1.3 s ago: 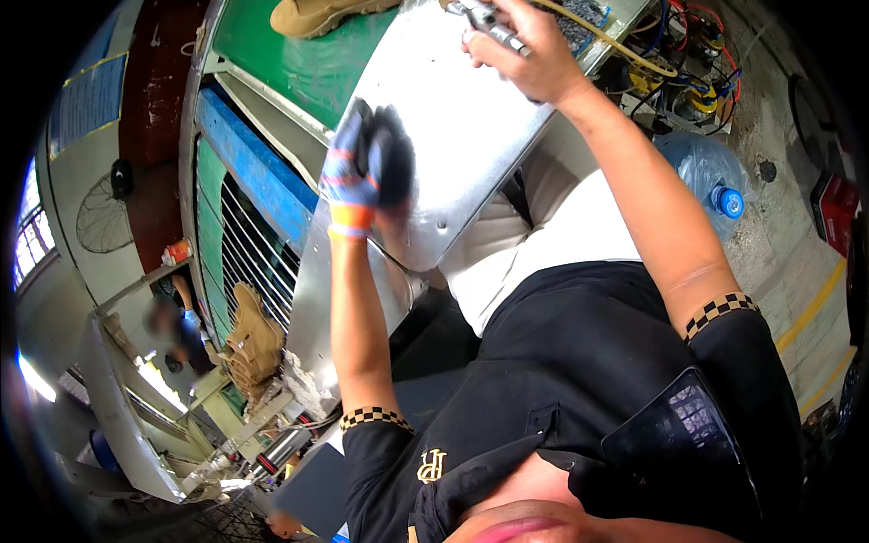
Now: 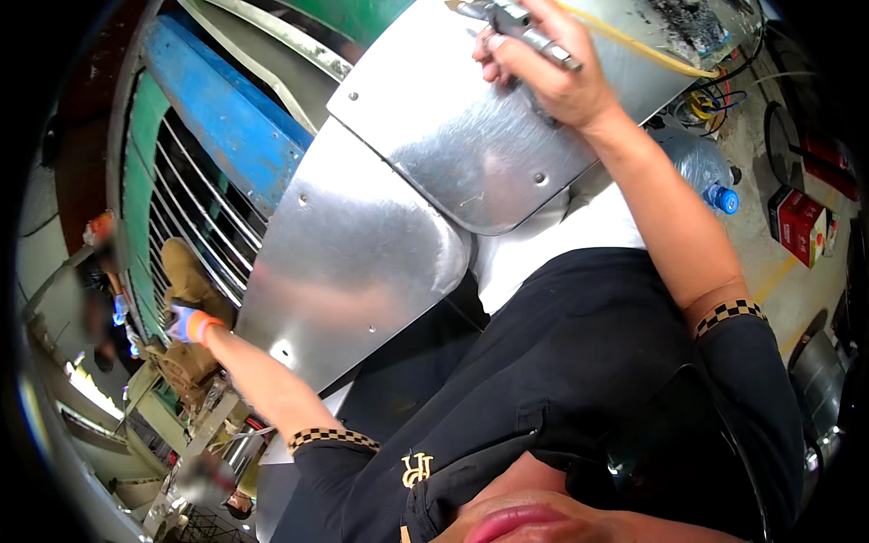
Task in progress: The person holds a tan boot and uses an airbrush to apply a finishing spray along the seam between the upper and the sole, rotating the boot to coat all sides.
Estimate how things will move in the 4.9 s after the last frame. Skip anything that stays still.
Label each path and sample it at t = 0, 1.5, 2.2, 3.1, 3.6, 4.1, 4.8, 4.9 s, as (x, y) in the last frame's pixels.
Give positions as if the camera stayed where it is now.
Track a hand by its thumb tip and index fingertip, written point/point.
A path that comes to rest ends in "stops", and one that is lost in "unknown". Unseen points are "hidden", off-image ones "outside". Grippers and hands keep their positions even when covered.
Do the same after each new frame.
tan suede boot: (191, 285) (308, 331) (365, 254) (330, 261) (310, 239) (303, 243) (335, 263) (346, 264)
silver airbrush with yellow hose: (524, 30) (682, 99) (614, 378) (531, 200) (565, 196) (528, 189) (494, 207) (497, 211)
left hand: (168, 301)/(170, 321) (224, 485)/(151, 433) (140, 289)/(84, 192) (224, 317)/(202, 197) (151, 266)/(177, 189) (211, 301)/(218, 253) (354, 366)/(367, 332) (371, 365)/(386, 330)
right hand: (506, 53)/(494, 24) (664, 104)/(651, 64) (521, 471)/outside (538, 240)/(474, 184) (568, 226)/(519, 180) (521, 215)/(487, 172) (485, 221)/(454, 177) (489, 224)/(456, 180)

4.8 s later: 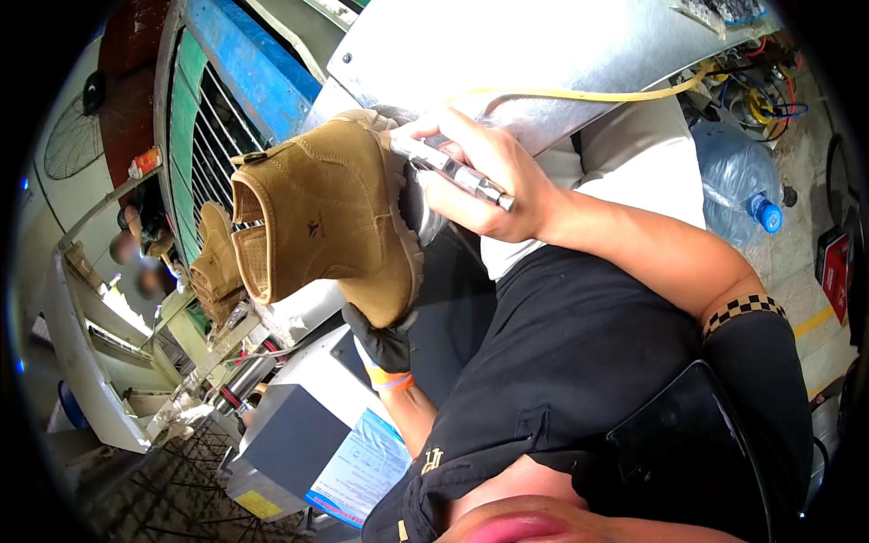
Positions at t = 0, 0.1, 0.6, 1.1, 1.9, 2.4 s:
tan suede boot: (337, 210) (343, 212) (343, 185) (353, 178) (392, 196) (393, 199)
silver airbrush with yellow hose: (448, 168) (452, 173) (471, 186) (547, 198) (634, 185) (577, 260)
left hand: (341, 307)/(364, 277) (353, 308)/(380, 277) (397, 282)/(452, 244) (412, 259)/(474, 219) (429, 169)/(587, 149) (445, 146)/(573, 153)
right hand: (436, 182)/(408, 138) (440, 186)/(411, 141) (463, 202)/(433, 155) (532, 222)/(501, 173) (596, 203)/(580, 166) (575, 254)/(560, 195)

